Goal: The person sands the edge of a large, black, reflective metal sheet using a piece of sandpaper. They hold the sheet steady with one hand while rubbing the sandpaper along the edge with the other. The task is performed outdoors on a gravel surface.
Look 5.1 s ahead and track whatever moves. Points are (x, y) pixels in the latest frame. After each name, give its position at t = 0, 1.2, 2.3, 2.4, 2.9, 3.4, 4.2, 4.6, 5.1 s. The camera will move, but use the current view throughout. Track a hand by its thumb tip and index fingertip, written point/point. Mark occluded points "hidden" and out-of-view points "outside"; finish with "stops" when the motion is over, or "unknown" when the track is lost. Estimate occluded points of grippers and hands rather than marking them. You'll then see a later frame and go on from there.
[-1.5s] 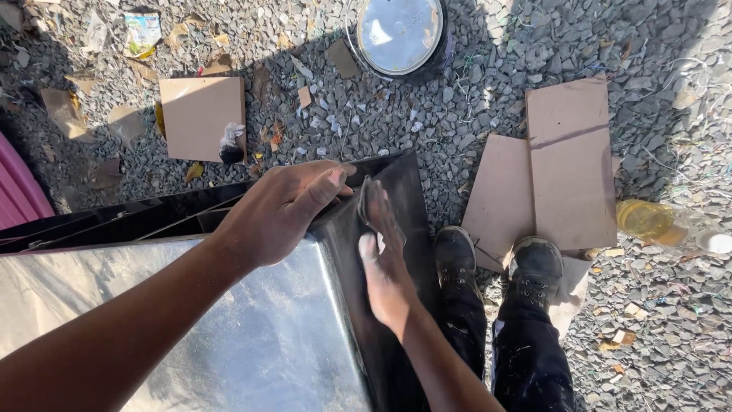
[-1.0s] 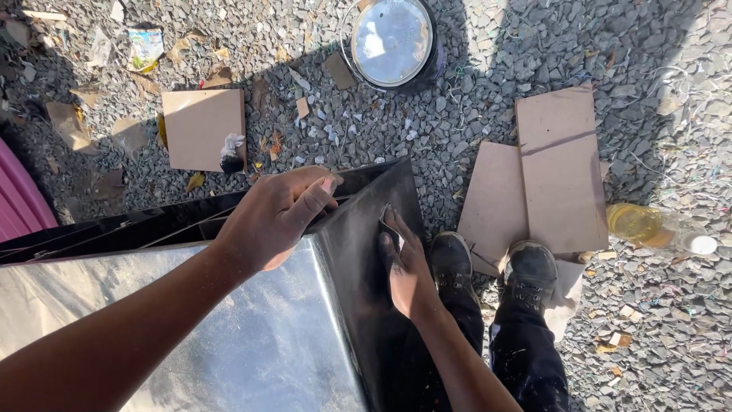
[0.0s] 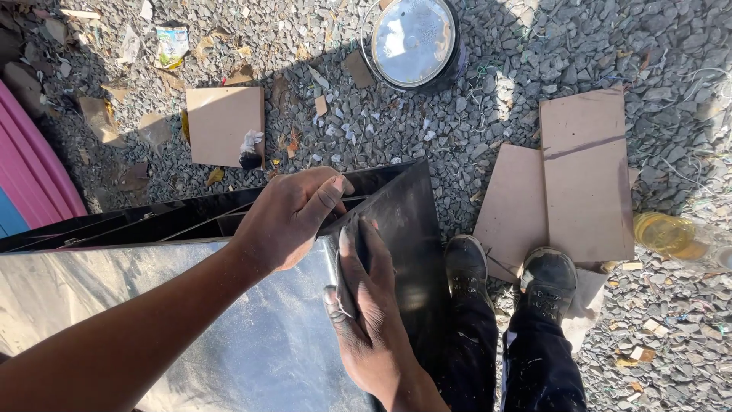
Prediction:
folded dark gray sandpaper: (347, 257) (387, 268) (399, 300) (401, 306) (407, 284) (380, 283) (386, 254) (378, 268) (383, 277)
left hand: (340, 186)/(331, 215) (347, 191)/(333, 209) (336, 183)/(320, 213) (333, 185)/(319, 214) (336, 175)/(333, 208) (339, 194)/(332, 211) (341, 188)/(328, 211) (339, 189)/(331, 205) (350, 217)/(354, 204)
right hand: (328, 294)/(334, 242) (361, 294)/(361, 265) (394, 282)/(397, 262) (397, 292)/(402, 278) (382, 257)/(388, 257) (361, 290)/(371, 260) (386, 264)/(375, 235) (375, 283)/(369, 245) (375, 282)/(370, 258)

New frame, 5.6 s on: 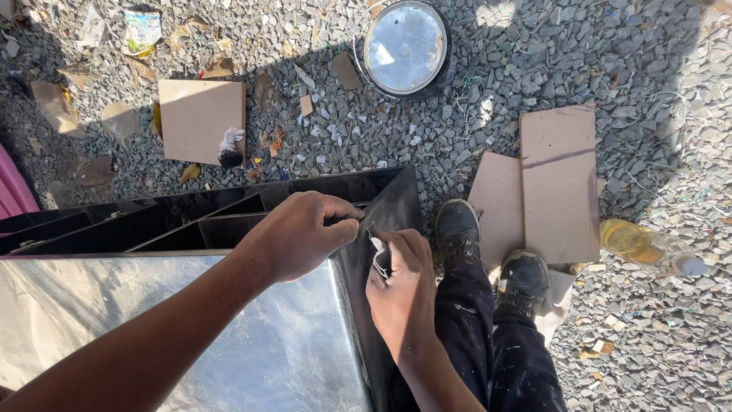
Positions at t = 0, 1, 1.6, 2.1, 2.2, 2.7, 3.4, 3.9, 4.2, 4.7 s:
folded dark gray sandpaper: (380, 254) (378, 272) (374, 272) (386, 257) (371, 281) (379, 268) (370, 267) (373, 298) (369, 267) (372, 298)
right hand: (378, 269)/(374, 239) (376, 292)/(368, 256) (370, 286)/(362, 261) (391, 271)/(378, 246) (360, 289)/(358, 267) (381, 287)/(367, 255) (361, 290)/(361, 252) (360, 316)/(363, 284) (362, 290)/(362, 249) (368, 316)/(362, 282)

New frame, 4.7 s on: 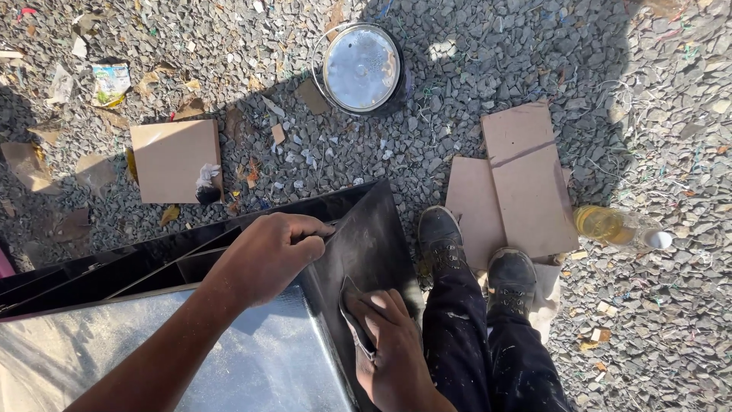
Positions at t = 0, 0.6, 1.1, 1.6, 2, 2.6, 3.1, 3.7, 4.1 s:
folded dark gray sandpaper: (355, 317) (349, 285) (359, 285) (356, 322) (368, 319) (368, 288) (385, 310) (385, 332) (375, 333)
left hand: (313, 249)/(329, 237) (319, 251)/(326, 237) (329, 246)/(330, 250) (332, 236)/(323, 236) (336, 233)/(318, 245) (330, 226)/(319, 237) (340, 201)/(318, 246) (357, 183)/(323, 240) (360, 179)/(325, 243)
right hand: (353, 336)/(343, 303) (338, 310)/(335, 268) (360, 313)/(343, 269) (347, 337)/(342, 310) (352, 333)/(344, 296) (368, 315)/(341, 270) (360, 336)/(346, 278) (351, 358)/(341, 309) (352, 352)/(341, 329)

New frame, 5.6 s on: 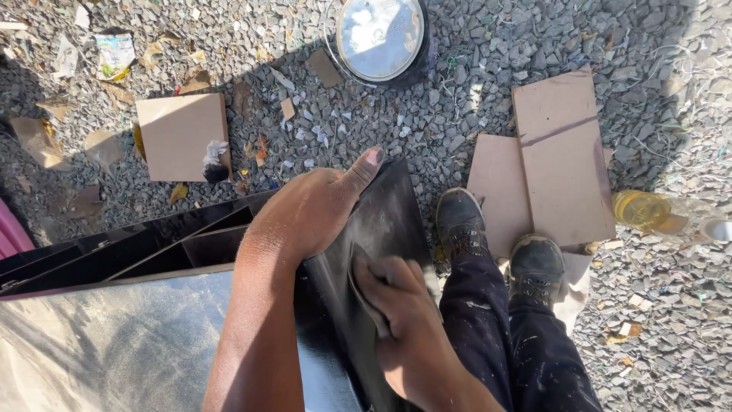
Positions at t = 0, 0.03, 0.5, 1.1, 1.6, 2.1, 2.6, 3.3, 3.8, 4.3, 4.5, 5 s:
folded dark gray sandpaper: (366, 288) (362, 268) (367, 290) (382, 242) (365, 280) (379, 247) (362, 306) (373, 265) (370, 273) (377, 267) (380, 262) (378, 308)
left hand: (370, 151)/(327, 220) (370, 151)/(326, 220) (370, 153)/(347, 214) (339, 130)/(338, 193) (331, 127)/(336, 188) (336, 146)/(331, 223) (341, 161)/(320, 222) (348, 163)/(306, 235) (353, 168)/(318, 239) (352, 168)/(316, 238) (350, 171)/(312, 234) (348, 187)/(325, 207)
right hand: (363, 322)/(346, 265) (364, 315)/(345, 260) (362, 314)/(340, 267) (381, 267)/(364, 234) (343, 327)/(322, 286) (388, 279)/(370, 222) (347, 344)/(347, 291) (370, 293)/(354, 257) (368, 291)/(353, 264) (363, 286)/(359, 267) (361, 293)/(358, 268) (364, 318)/(360, 272)

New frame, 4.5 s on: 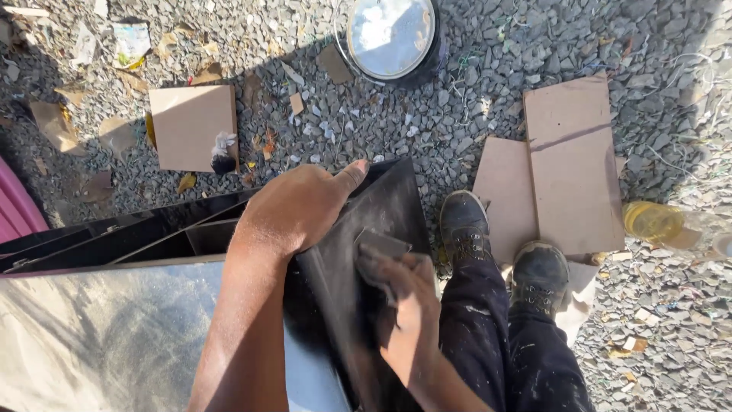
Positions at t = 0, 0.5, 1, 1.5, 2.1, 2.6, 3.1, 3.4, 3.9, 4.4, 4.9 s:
folded dark gray sandpaper: (381, 259) (376, 305) (355, 253) (370, 255) (376, 294) (367, 249) (364, 271) (373, 279) (391, 245) (414, 254) (390, 294)
left hand: (356, 166)/(316, 227) (353, 182)/(330, 201) (343, 190)/(343, 170) (345, 172)/(330, 182) (340, 178)/(332, 177) (343, 157)/(322, 219) (339, 159)/(326, 215) (329, 166)/(321, 210) (336, 178)/(332, 172) (348, 236)/(324, 228) (336, 217)/(322, 262)
right hand: (361, 288)/(358, 263) (362, 313)/(360, 267) (350, 293)/(344, 237) (377, 321)/(355, 251) (362, 311)/(364, 291) (367, 301)/(357, 233) (342, 320)/(341, 250) (346, 317)/(348, 261) (392, 288)/(372, 227) (413, 273)/(406, 252) (379, 337)/(365, 299)

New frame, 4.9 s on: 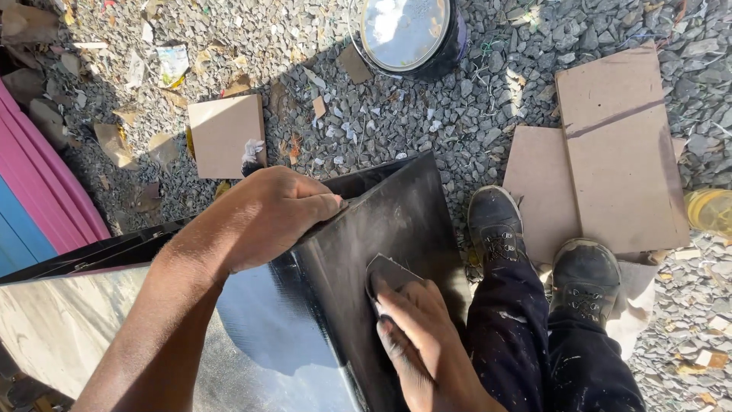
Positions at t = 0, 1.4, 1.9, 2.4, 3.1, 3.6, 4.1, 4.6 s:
folded dark gray sandpaper: (389, 283) (404, 260) (392, 324) (395, 347) (397, 264) (405, 255) (410, 262) (443, 213)
left hand: (330, 205)/(316, 250) (301, 150)/(320, 208) (294, 156)/(319, 208) (295, 166)/(319, 216) (343, 229)/(307, 233) (348, 202)/(328, 231) (346, 201)/(327, 228) (348, 202)/(338, 229)
right hand: (377, 326)/(364, 288) (391, 275)/(398, 239) (370, 343)/(371, 311) (387, 346)/(390, 329) (379, 279)/(376, 233) (389, 294)/(364, 242) (387, 297)/(366, 250) (460, 240)/(443, 208)

